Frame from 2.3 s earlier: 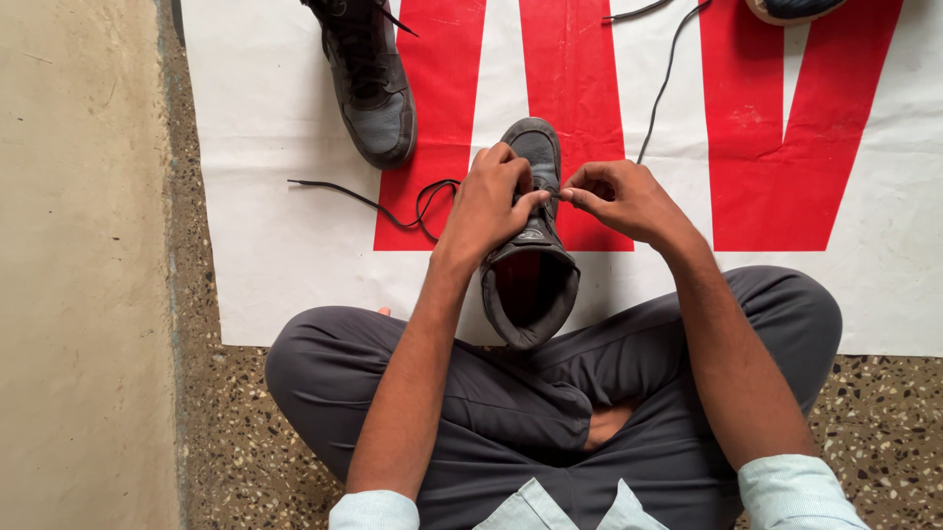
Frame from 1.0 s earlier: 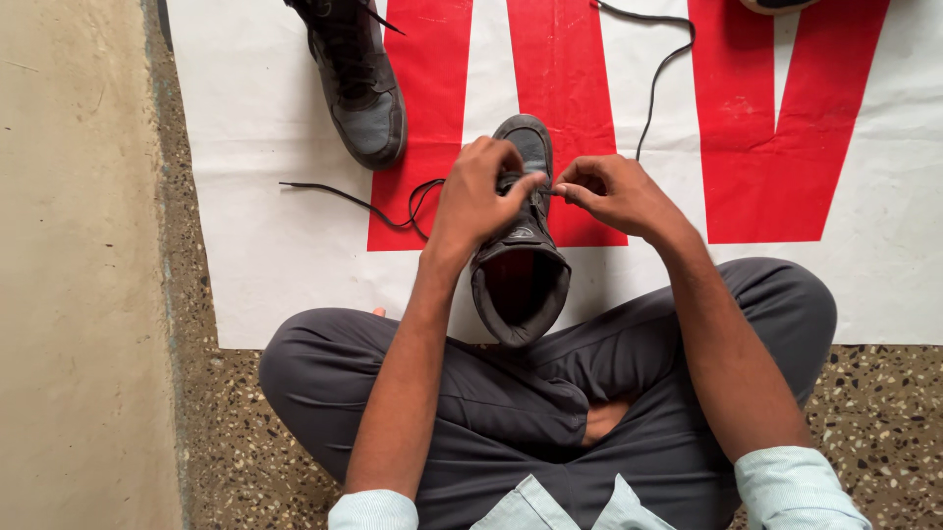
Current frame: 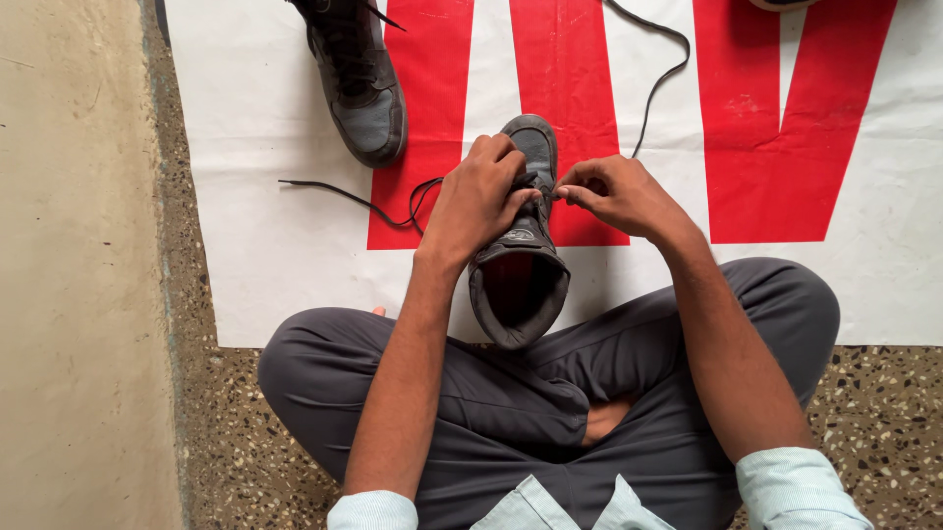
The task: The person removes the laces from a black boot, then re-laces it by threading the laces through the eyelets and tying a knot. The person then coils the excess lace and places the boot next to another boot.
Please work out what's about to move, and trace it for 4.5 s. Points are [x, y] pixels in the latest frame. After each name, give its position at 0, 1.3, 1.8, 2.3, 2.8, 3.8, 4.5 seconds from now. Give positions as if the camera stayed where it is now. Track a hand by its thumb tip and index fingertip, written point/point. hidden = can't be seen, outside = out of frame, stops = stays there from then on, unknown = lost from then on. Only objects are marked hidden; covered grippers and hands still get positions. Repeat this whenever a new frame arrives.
black shoelace: [426, 187] [535, 169] [514, 147] [492, 137] [517, 132] [548, 169] [502, 148]
left hand: [536, 193]/[517, 170] [544, 198]/[518, 185] [528, 177]/[516, 171] [512, 145]/[497, 139] [540, 209]/[512, 168] [550, 192]/[526, 186] [520, 162]/[506, 174]
right hand: [561, 194]/[566, 193] [531, 163]/[535, 155] [537, 188]/[532, 171] [540, 190]/[536, 180] [536, 175]/[537, 164] [560, 158]/[563, 148] [529, 208]/[536, 183]

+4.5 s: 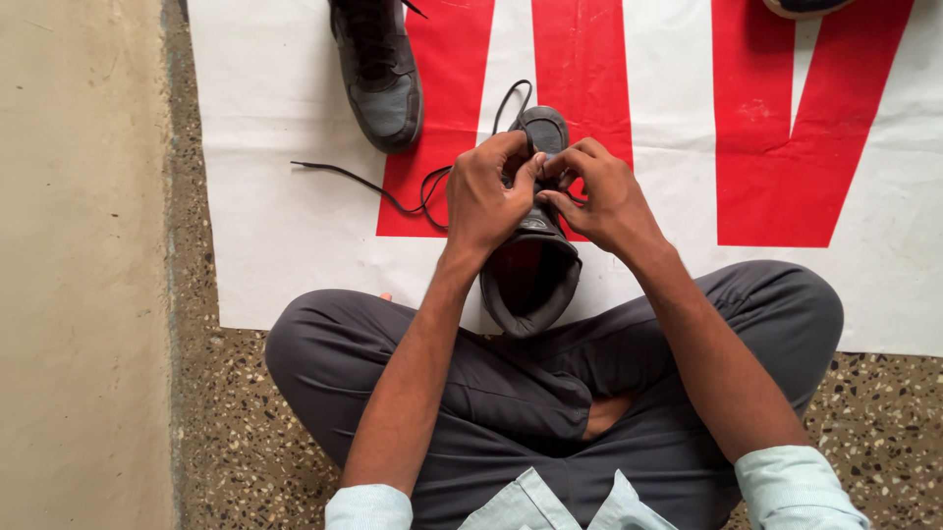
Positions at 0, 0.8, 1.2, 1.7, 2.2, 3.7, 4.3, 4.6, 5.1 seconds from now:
black shoelace: [519, 140] [490, 131] [452, 142] [439, 172] [439, 172] [435, 146] [463, 153] [580, 91] [646, 153]
left hand: [538, 153]/[523, 165] [452, 109]/[456, 116] [481, 120]/[483, 152] [535, 185]/[528, 170] [532, 182]/[522, 165] [490, 157]/[497, 144] [585, 176]/[575, 151] [462, 107]/[461, 86] [492, 146]/[477, 132]
right hand: [542, 201]/[550, 176] [535, 202]/[546, 181] [570, 192]/[574, 182] [562, 191]/[567, 189] [554, 190]/[567, 177] [553, 191]/[560, 164] [565, 157]/[553, 137] [767, 92]/[761, 106] [899, 80]/[875, 79]

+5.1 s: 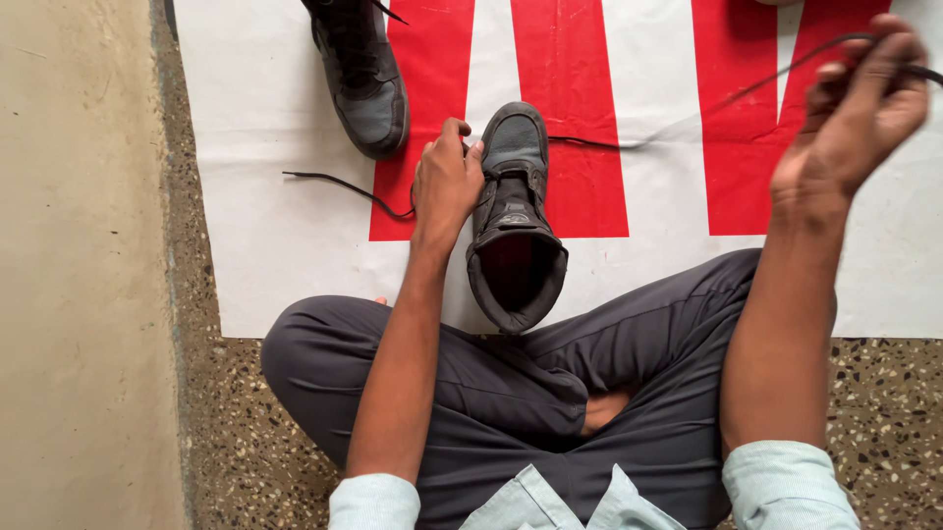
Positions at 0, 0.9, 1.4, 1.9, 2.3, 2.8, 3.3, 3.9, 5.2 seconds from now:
black shoelace: [634, 146] [609, 113] [580, 165] [584, 129] [584, 128] [544, 151] [530, 160] [509, 171] [531, 152]
left hand: [478, 146]/[463, 133] [533, 155]/[532, 115] [480, 142]/[466, 139] [495, 185]/[478, 185] [490, 186]/[475, 190] [494, 185]/[476, 189] [504, 158]/[493, 159] [481, 139]/[487, 138] [500, 192]/[472, 193]
right hand: [884, 60]/[860, 61] [748, 54]/[731, 58] [630, 142]/[634, 139] [503, 190]/[513, 179] [509, 180]/[513, 176] [558, 152]/[558, 156] [551, 144]/[541, 158] [493, 194]/[499, 156] [502, 178]/[513, 172]

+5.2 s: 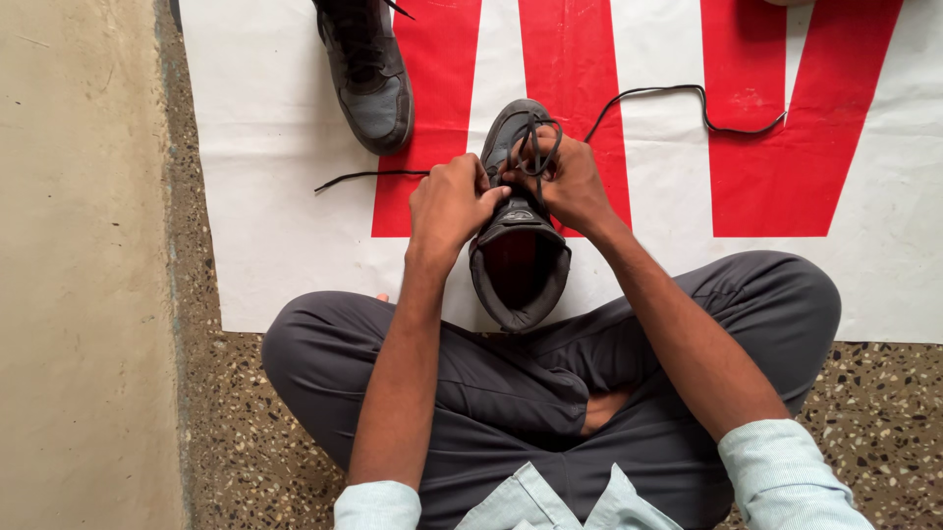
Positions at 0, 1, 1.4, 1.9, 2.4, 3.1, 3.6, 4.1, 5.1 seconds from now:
black shoelace: [539, 150] [623, 145] [619, 153] [614, 140] [649, 136] [649, 136] [631, 135] [625, 132] [666, 137]
left hand: [507, 190]/[479, 190] [509, 181]/[486, 169] [502, 166]/[494, 159] [505, 167]/[494, 166] [504, 164]/[497, 163] [511, 179]/[496, 171] [501, 186]/[476, 193] [493, 183]/[481, 182] [488, 162]/[466, 168]
right hand: [509, 176]/[520, 170] [612, 127]/[622, 132] [577, 170]/[577, 162] [573, 218]/[583, 224] [517, 205]/[511, 197] [513, 173]/[527, 168] [522, 158]/[528, 161] [556, 153]/[564, 162] [680, 146]/[673, 160]

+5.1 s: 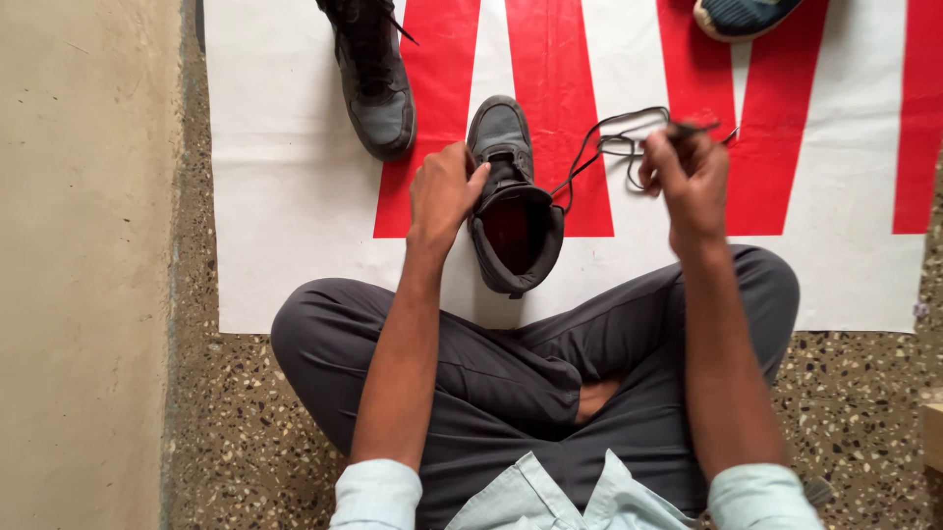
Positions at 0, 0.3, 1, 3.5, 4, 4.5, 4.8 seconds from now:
black high-top boot: [510, 196] [514, 198] [499, 132] outside outside outside outside
black shoelace: [641, 135] [644, 147] [662, 146] [627, 149] [625, 150] stops
left hand: [487, 161]/[466, 168] [478, 205]/[448, 235] [425, 137]/[414, 139] outside outside outside outside
right hand: [654, 136]/[648, 150] [657, 160]/[650, 172] [661, 160]/[652, 171] [626, 175]/[620, 185] [620, 176]/[615, 183] stops

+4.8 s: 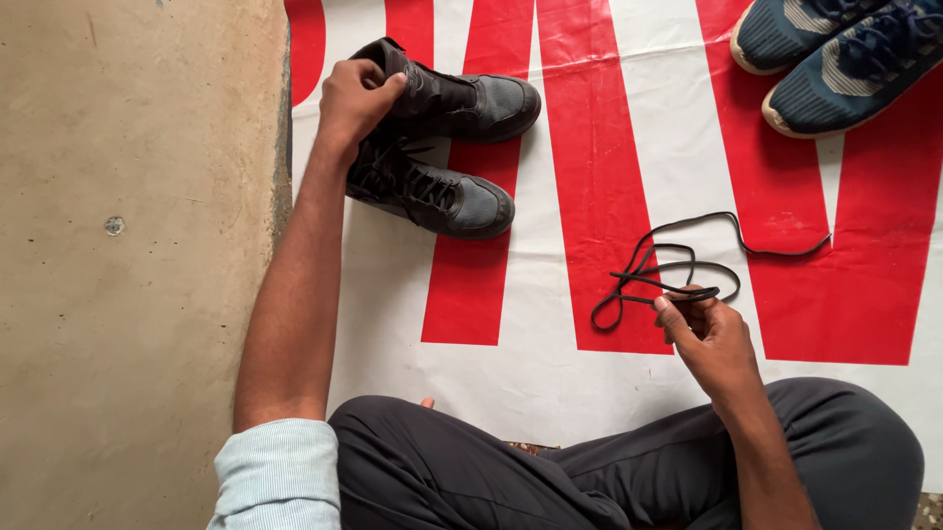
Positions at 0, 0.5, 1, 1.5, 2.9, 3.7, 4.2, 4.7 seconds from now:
black high-top boot: [442, 100] [437, 134] stops
black shoelace: [670, 272] [677, 276] [660, 286] [637, 336] [683, 370] [654, 316] [661, 376] [647, 386]
left hand: [400, 81]/[389, 90] [530, 292]/[532, 265] [581, 369]/[577, 367] [410, 351]/[431, 355] [517, 331]/[513, 288] [567, 407]/[595, 403] [568, 396]/[591, 399] [473, 321]/[482, 290]
right hand: [661, 304]/[661, 306] [642, 316]/[646, 304] [593, 342]/[604, 314] [610, 341]/[609, 355] [574, 398]/[571, 407] [680, 323]/[658, 290] [655, 338]/[660, 298] [566, 405]/[562, 426]

